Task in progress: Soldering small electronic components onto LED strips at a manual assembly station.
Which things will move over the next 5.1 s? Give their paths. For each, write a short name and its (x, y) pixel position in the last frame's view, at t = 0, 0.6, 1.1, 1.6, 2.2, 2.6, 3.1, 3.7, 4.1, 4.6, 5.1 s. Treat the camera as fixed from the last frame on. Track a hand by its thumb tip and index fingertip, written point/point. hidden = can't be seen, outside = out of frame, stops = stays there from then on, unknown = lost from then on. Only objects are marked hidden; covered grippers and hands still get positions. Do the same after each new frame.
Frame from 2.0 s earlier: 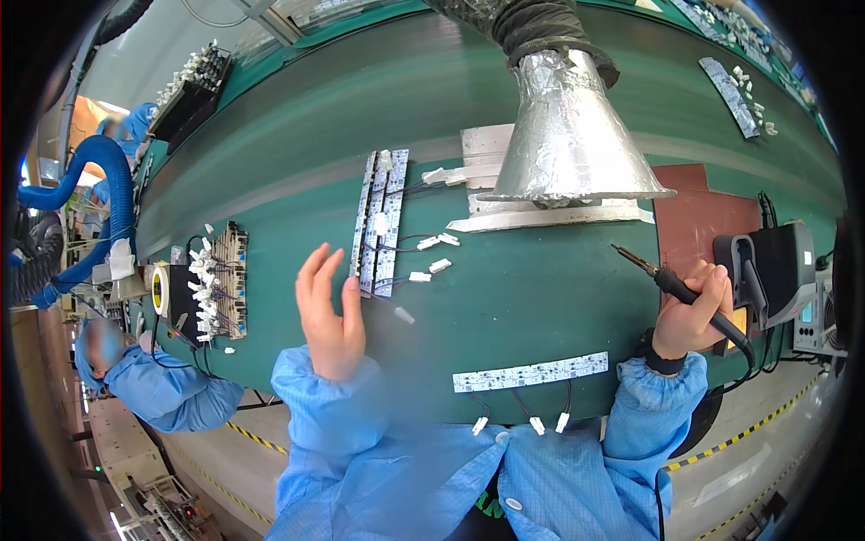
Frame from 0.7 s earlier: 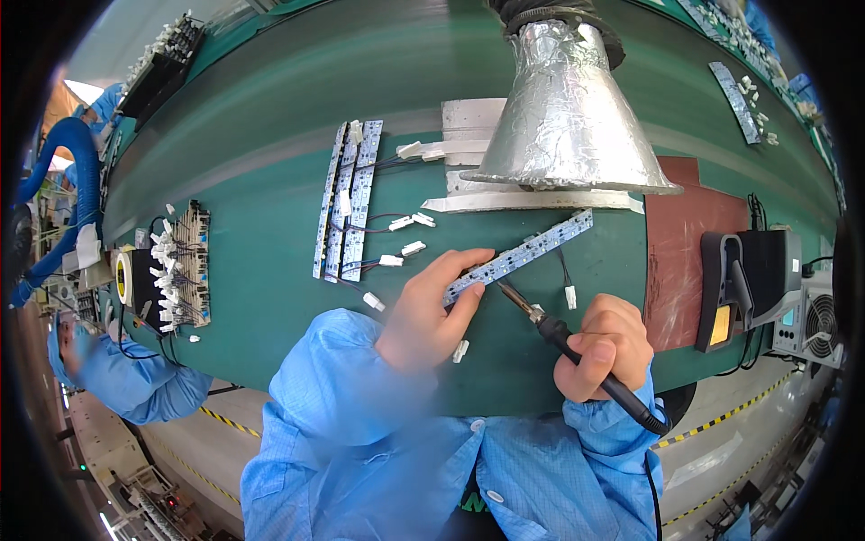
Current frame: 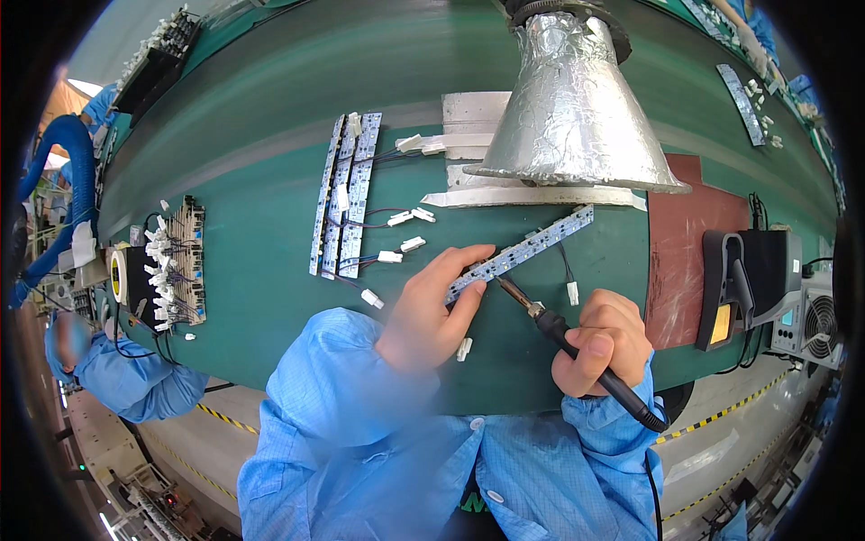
soldering iron: (554, 327) (613, 298) (606, 292) (605, 291) (635, 273) (633, 271) (633, 269) (671, 277) stops
LED strip with connectors: (522, 252) (520, 254) (520, 253) (520, 253) (514, 254) (515, 253) (516, 253) (470, 280) (317, 195) (317, 195) hidden
left hand: (477, 287)/(485, 252) (481, 295)/(492, 255) (479, 294)/(491, 256) (479, 296)/(492, 256) (468, 299)/(475, 262) (466, 299)/(475, 263) (466, 299)/(477, 264) (402, 350)/(397, 306) (307, 242)/(299, 214) (270, 273)/(259, 235) (368, 289)/(366, 220)
right hand: (590, 326)/(583, 342) (665, 291)/(635, 306) (658, 281)/(631, 298) (658, 280)/(629, 298) (688, 260)/(657, 278) (685, 255)/(654, 274) (682, 256)/(655, 257) (722, 269)/(695, 295) (716, 266)/(686, 289) (710, 269)/(686, 281) (713, 265)/(690, 291)

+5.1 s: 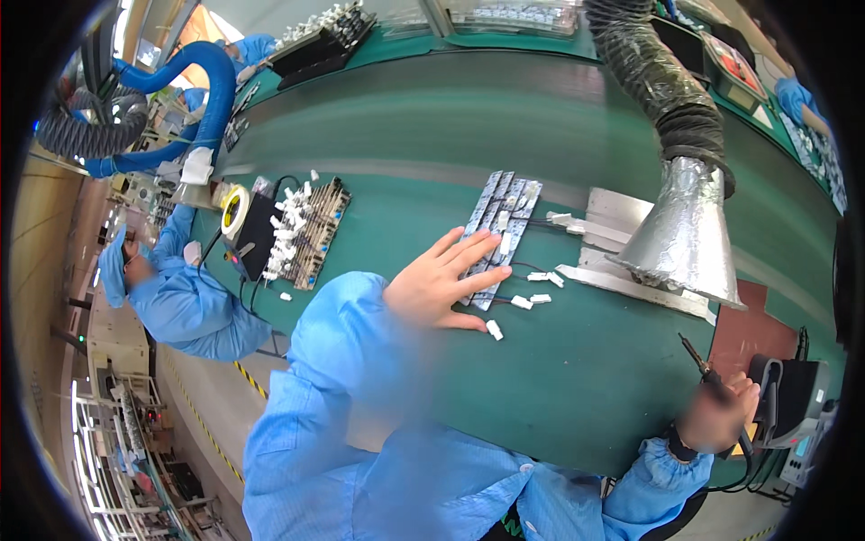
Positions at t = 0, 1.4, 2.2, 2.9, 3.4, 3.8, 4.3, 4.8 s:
soldering iron: (715, 383) (717, 379) (717, 384) (717, 384) (716, 387) (720, 387) (692, 387) (625, 371)
small bunch of LED strips: (497, 237) (588, 107) stops
large stack of LED strips with connectors: (308, 233) (314, 227) (343, 245) (562, 391) (580, 399) stops
LED strip with connectors: hidden hidden hidden (553, 335) (573, 342) (571, 316) (611, 316) (613, 320)
left hand: (481, 324)/(506, 267) (314, 237)/(251, 231) (324, 258)/(314, 244) (546, 437)/(578, 413) (509, 338)/(528, 294) (508, 311)/(517, 311) (572, 330)/(590, 302) (566, 338)/(591, 307)
right hand: (752, 384)/(728, 402) (754, 376)/(733, 388) (752, 382)/(732, 392) (759, 383)/(734, 400) (758, 386)/(731, 405) (761, 387)/(736, 405) (740, 403)/(710, 409) (659, 373)/(648, 390)

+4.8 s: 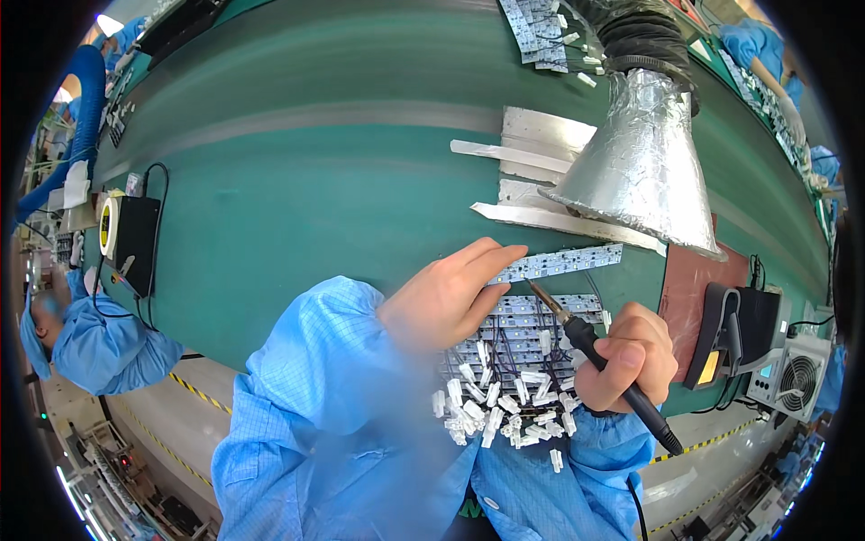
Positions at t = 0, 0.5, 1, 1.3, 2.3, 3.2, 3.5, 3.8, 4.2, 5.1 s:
soldering iron: (581, 334) (578, 332) (581, 331) (633, 319) (627, 314) (663, 308) (654, 307) (652, 305) (652, 306) (680, 302)
left hand: (496, 291)/(521, 251) (496, 292)/(522, 252) (498, 292)/(522, 254) (499, 290)/(521, 251) (499, 288)/(519, 250) (482, 291)/(508, 254) stops
right hand: (628, 338)/(612, 351) (624, 332)/(611, 348) (629, 334)/(614, 348) (686, 317)/(655, 331) (679, 311)/(648, 326) (714, 301)/(681, 317) (703, 298)/(672, 314) (701, 295)/(669, 306) (701, 296)/(669, 304) (730, 298)/(697, 314)

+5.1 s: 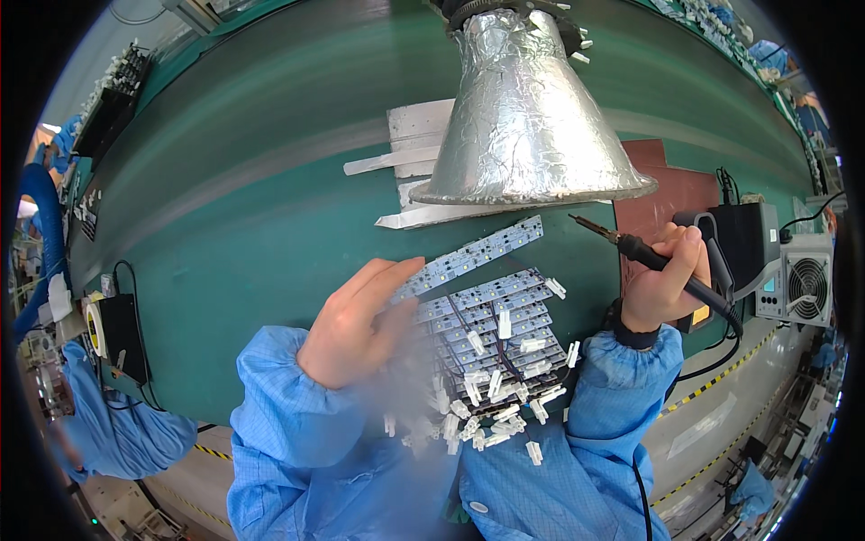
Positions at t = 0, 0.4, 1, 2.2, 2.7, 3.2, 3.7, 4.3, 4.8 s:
soldering iron: (634, 249) (637, 242) (635, 247) (520, 332) (498, 321) (498, 322) (556, 287) (547, 274) (546, 275)
LED strip with connectors: (468, 257) (446, 259) (262, 237) stops
LED strip with connectors: (470, 293) (470, 293) (470, 293) (457, 250) (459, 247) (459, 247) (452, 246) stops
left hand: (408, 305)/(418, 262) (388, 293)/(401, 266) (284, 297)/(270, 262) (419, 297)/(421, 253) (418, 296)/(422, 251) (418, 296)/(422, 252) (411, 295)/(412, 251) stops
right hand: (692, 227)/(658, 256) (699, 219)/(662, 240) (690, 222)/(661, 254) (588, 341)/(565, 342) (540, 318)/(543, 331) (541, 318)/(539, 329) (617, 275)/(588, 295) (605, 255)/(580, 282) (606, 251)/(579, 281)

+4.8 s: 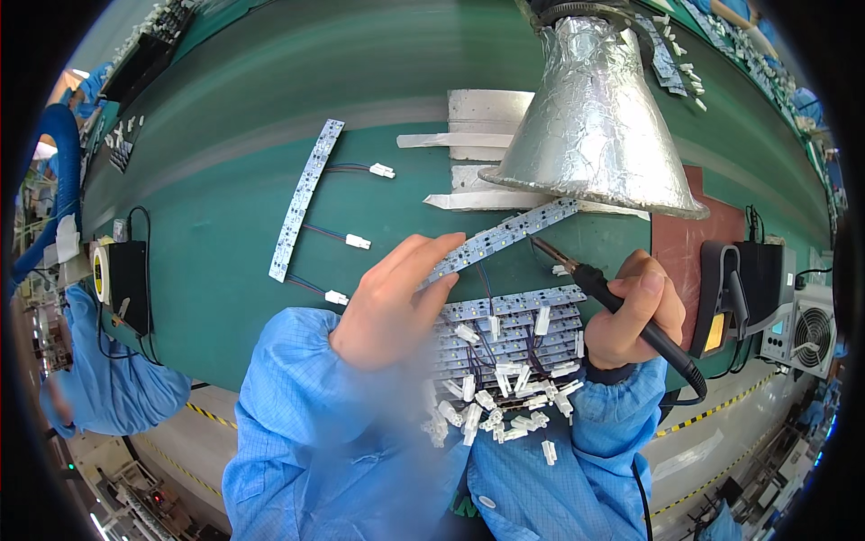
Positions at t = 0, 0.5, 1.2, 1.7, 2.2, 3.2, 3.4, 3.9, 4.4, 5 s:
soldering iron: (591, 281) (639, 285) (605, 274) (604, 272) (603, 273) (634, 274) (631, 274) (638, 276) (674, 290) (669, 298)
LED strip with connectors: (499, 237) (482, 241) (464, 249) (465, 248) (466, 248) (307, 198) stops
LED strip with connectors: (507, 303) (507, 303) (507, 303) (507, 303) (507, 303) (507, 303) (507, 303) (498, 311) (507, 253) (485, 298)
left hand: (447, 279)/(457, 236) (433, 282)/(446, 237) (403, 286)/(420, 243) (403, 288)/(418, 245) (401, 287)/(416, 244) (280, 247)/(277, 221) (272, 245)/(271, 219) (438, 330)/(441, 300) (459, 284)/(456, 258) (423, 300)/(431, 291)
right hand: (653, 269)/(619, 293) (702, 280)/(664, 300) (661, 258)/(628, 270) (660, 256)/(627, 268) (662, 258)/(630, 278) (697, 260)/(662, 284) (694, 259)/(660, 283) (699, 261)/(664, 285) (735, 300)/(696, 317) (735, 308)/(696, 321)

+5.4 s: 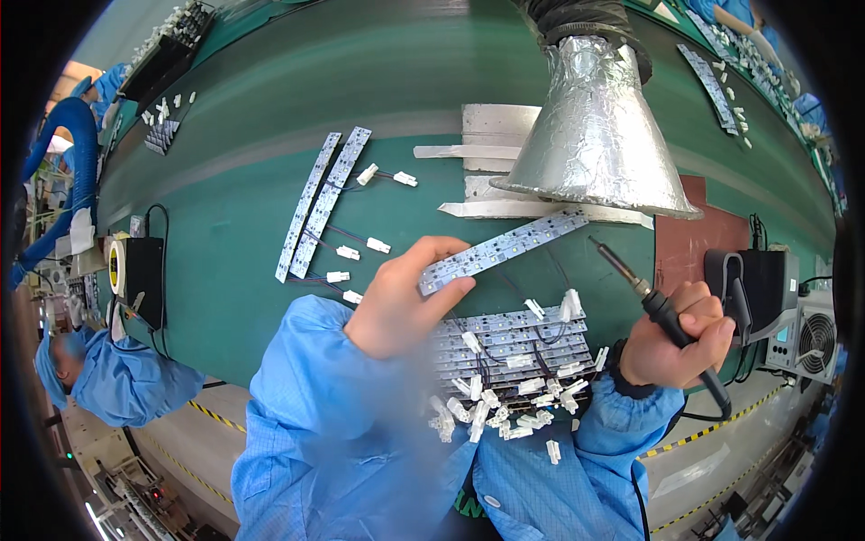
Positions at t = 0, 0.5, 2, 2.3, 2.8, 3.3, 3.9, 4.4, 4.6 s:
soldering iron: (660, 310) (548, 329) (601, 299) (599, 294) (598, 293) (646, 300) (614, 279) stops
LED strip with connectors: (504, 248) (512, 252) (510, 255) (511, 255) (511, 255) (496, 254) (479, 255) stops
left hand: (464, 284)/(464, 253) (471, 292)/(473, 255) (466, 293)/(470, 256) (466, 293)/(469, 256) (467, 293)/(471, 256) (455, 292)/(460, 250) (424, 292)/(435, 254) stops
right hand: (724, 322)/(683, 332) (591, 335)/(584, 346) (660, 293)/(629, 312) (656, 285)/(626, 307) (655, 284)/(625, 304) (707, 300)/(671, 317) (667, 262)/(637, 282) (665, 261)/(633, 275) (665, 260)/(634, 274)

